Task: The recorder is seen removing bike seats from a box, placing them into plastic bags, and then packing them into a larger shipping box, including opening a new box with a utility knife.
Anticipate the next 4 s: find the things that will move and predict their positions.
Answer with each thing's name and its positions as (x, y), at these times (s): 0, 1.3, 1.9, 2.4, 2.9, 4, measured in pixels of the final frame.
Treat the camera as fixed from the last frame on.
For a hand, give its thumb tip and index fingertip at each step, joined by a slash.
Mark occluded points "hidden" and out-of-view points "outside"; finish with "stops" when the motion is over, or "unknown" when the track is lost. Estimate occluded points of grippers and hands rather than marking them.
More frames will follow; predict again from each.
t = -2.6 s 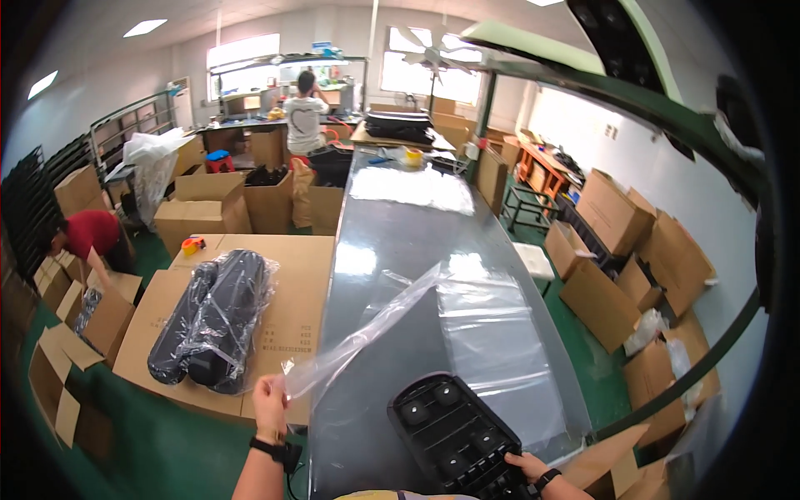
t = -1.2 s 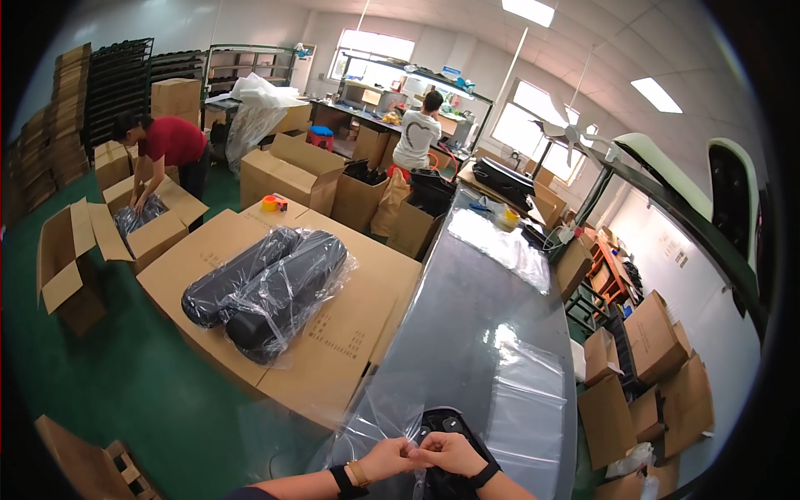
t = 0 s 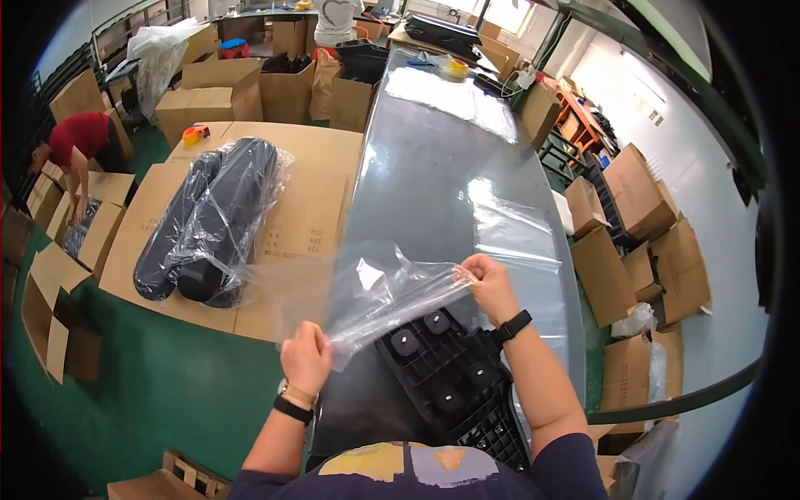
black bike seat: (452, 387) (452, 387) (452, 387) (487, 396) (526, 386) (256, 311)
clear plastic bag: (356, 290) (355, 298) (383, 291) (423, 304) (428, 296) (304, 287)
left hand: (327, 340)/(320, 340) (408, 370)/(396, 380) (421, 363)/(427, 346) (444, 368)/(449, 361) (458, 366)/(469, 355) (354, 378)/(373, 365)
right hand: (457, 268)/(460, 272) (451, 304)/(457, 297) (529, 388)/(521, 387) (494, 488)/(490, 478) (506, 465)/(511, 445) (331, 396)/(334, 385)

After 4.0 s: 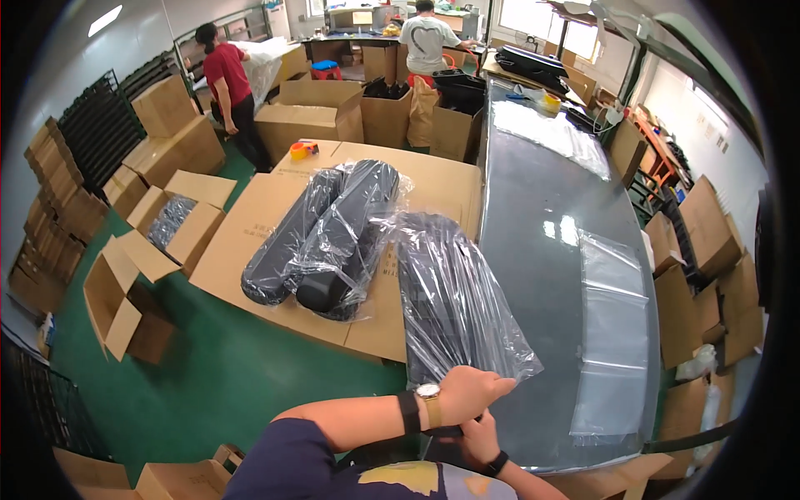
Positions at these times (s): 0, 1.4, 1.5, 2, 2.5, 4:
black bike seat: (448, 322) (403, 316) (402, 316) (395, 309) (398, 320) (397, 328)
clear plastic bag: (456, 306) (416, 319) (414, 318) (408, 316) (400, 312) (399, 326)
left hand: (491, 389)/(510, 378) (427, 278)/(412, 283) (416, 265)/(412, 271) (416, 363)/(406, 348) (400, 346)/(400, 346) (392, 415)/(394, 371)
right hand: (459, 408)/(460, 398) (407, 411)/(426, 393) (404, 411)/(422, 394) (404, 412)/(420, 395) (402, 417)/(414, 401) (403, 423)/(411, 415)

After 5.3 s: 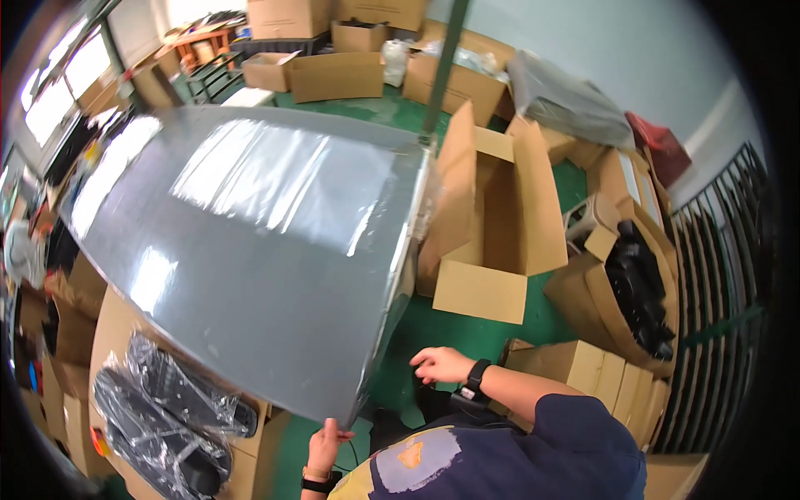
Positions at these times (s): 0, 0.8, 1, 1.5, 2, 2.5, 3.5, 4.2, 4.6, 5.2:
open empty cardboard box: (494, 212) (495, 219) (506, 222) (501, 311) (489, 362) (467, 482) outside outside outside outside
left hand: (340, 424)/(348, 433) (299, 433)/(325, 445) (310, 438)/(333, 445) outside outside outside outside outside outside outside
right hand: (418, 374)/(412, 367) (477, 303)/(471, 305) (505, 286)/(505, 297) (528, 368)/(518, 373) (496, 433)/(499, 433) outside outside unknown

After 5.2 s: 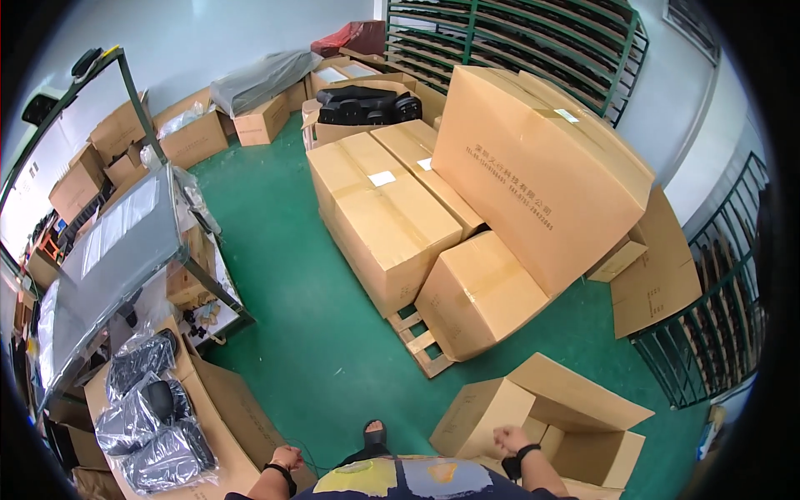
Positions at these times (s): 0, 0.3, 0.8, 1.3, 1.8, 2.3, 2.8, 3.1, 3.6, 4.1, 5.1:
taped cardboard box with white label: (379, 206) (379, 206) (379, 206) (379, 206) (363, 209) (356, 184) (330, 201) (313, 197) (277, 185) (265, 179) (331, 221)
left hand: (301, 449)/(303, 453) (300, 416)/(302, 419) (287, 399)/(291, 404) (258, 270)/(259, 277) (303, 168)/(302, 172) (302, 162)/(303, 167) (259, 200)/(262, 207) (258, 204)/(261, 210) (247, 225)/(246, 228) (244, 219)/(243, 223) (254, 207)/(247, 217)
right hand: (498, 437)/(495, 436) (477, 412)/(475, 411) (438, 361)/(437, 364) (427, 278)/(437, 284) (455, 289)/(473, 297) (488, 258)/(499, 273) (478, 252)/(481, 261) (471, 244)/(476, 253) (441, 209)/(453, 209) (405, 193)/(420, 196) (405, 242)/(423, 265)

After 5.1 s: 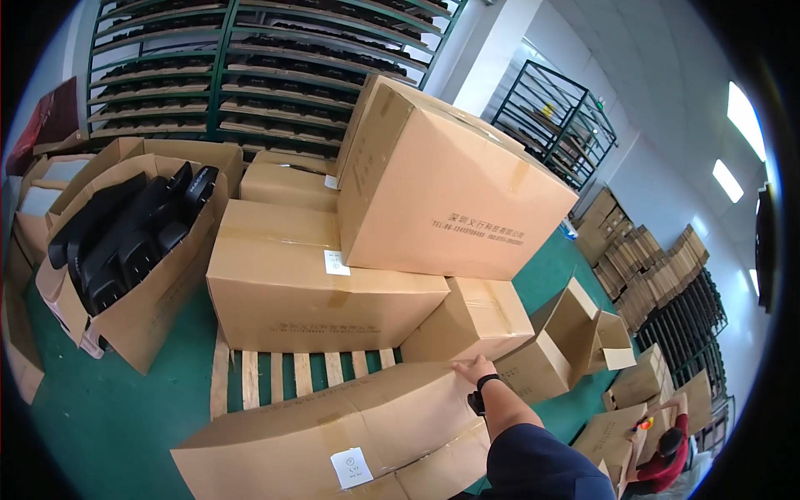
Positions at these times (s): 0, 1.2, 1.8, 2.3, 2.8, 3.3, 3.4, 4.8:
taped cardboard box with white label: (344, 444) (314, 470) outside outside outside hidden outside outside
right hand: (453, 366)/(480, 360) (457, 336)/(468, 339) (467, 317)/(476, 316) (469, 300)/(489, 309) (479, 277)/(487, 266) (259, 358)/(275, 362) (236, 447)/(250, 446) (200, 453)/(215, 468)

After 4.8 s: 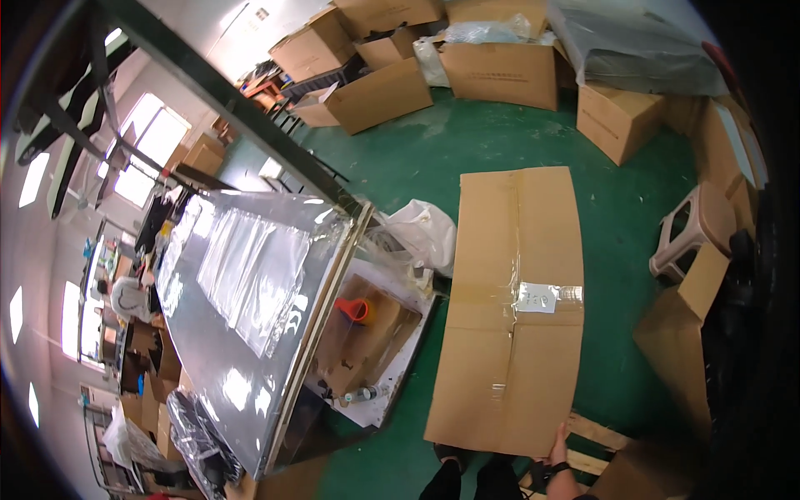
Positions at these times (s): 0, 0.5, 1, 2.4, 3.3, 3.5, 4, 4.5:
taped cardboard box with white label: (512, 312) (498, 292) (490, 304) stops
yellow utility knife: hidden hidden hidden hidden (415, 470) (424, 485) (476, 451) (477, 441)
left hand: (336, 496)/(334, 494) outside (378, 480)/(374, 473) (293, 389)/(284, 373) (320, 396)/(288, 368) (319, 398)/(287, 366) (315, 404)/(282, 365) (313, 403)/(280, 364)
right hand: (565, 422)/(546, 421) (533, 401)/(516, 396) (583, 292)/(579, 289) unknown

